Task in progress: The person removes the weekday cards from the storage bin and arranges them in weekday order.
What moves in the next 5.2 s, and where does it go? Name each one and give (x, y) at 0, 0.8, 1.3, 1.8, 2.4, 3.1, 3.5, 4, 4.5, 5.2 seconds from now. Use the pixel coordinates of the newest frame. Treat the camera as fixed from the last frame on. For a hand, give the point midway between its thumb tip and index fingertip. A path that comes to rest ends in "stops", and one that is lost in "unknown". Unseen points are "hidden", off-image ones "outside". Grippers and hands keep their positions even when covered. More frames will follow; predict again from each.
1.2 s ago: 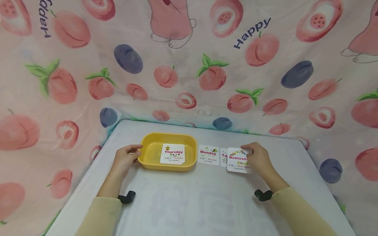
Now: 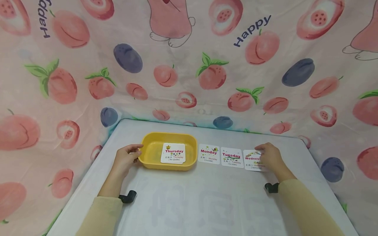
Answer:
right hand: (259, 152) (259, 153) (260, 152) (250, 148) (227, 145) (199, 142) (186, 143) (174, 148) stops

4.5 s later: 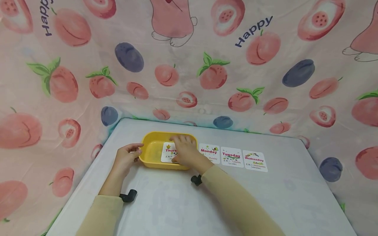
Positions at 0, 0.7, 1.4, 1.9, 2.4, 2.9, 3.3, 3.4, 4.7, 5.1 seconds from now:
Thursday card: (173, 152) (173, 152) (173, 153) (173, 152) (173, 152) (173, 151) (174, 152) (174, 152) (182, 146) (192, 150)
right hand: (171, 149) (174, 150) (174, 151) (174, 151) (175, 147) (177, 145) (179, 144) (179, 144) (189, 136) (200, 140)

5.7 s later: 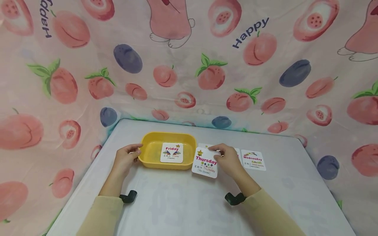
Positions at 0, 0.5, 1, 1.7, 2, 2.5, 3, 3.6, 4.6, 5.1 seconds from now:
Thursday card: (206, 163) (207, 172) (207, 176) stops
right hand: (213, 152) (214, 162) (213, 166) (212, 167) (213, 166) (213, 165) (214, 156) (202, 151) (179, 148) (173, 150)

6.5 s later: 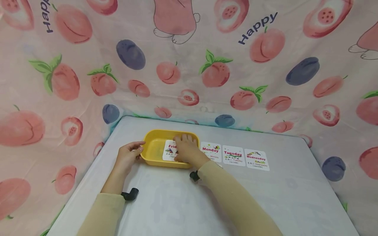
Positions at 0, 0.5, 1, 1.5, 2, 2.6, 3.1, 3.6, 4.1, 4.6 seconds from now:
Friday card: (174, 150) (175, 149) (175, 149) (175, 149) (175, 149) (178, 148) (183, 145) (194, 142) (209, 150) (222, 161)
right hand: (174, 149) (175, 149) (176, 148) (176, 144) (178, 143) (183, 140) (190, 137) (202, 134) (217, 141) (229, 152)

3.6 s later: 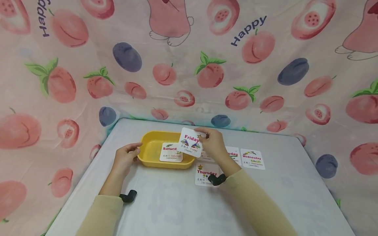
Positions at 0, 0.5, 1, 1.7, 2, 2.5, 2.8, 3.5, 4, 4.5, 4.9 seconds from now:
Friday card: (191, 142) (205, 149) (218, 160) (233, 173) (235, 176) stops
right hand: (198, 134) (212, 141) (225, 151) (237, 164) (238, 167) (236, 170) (237, 170) (237, 169) (237, 160) (231, 152) (222, 147)

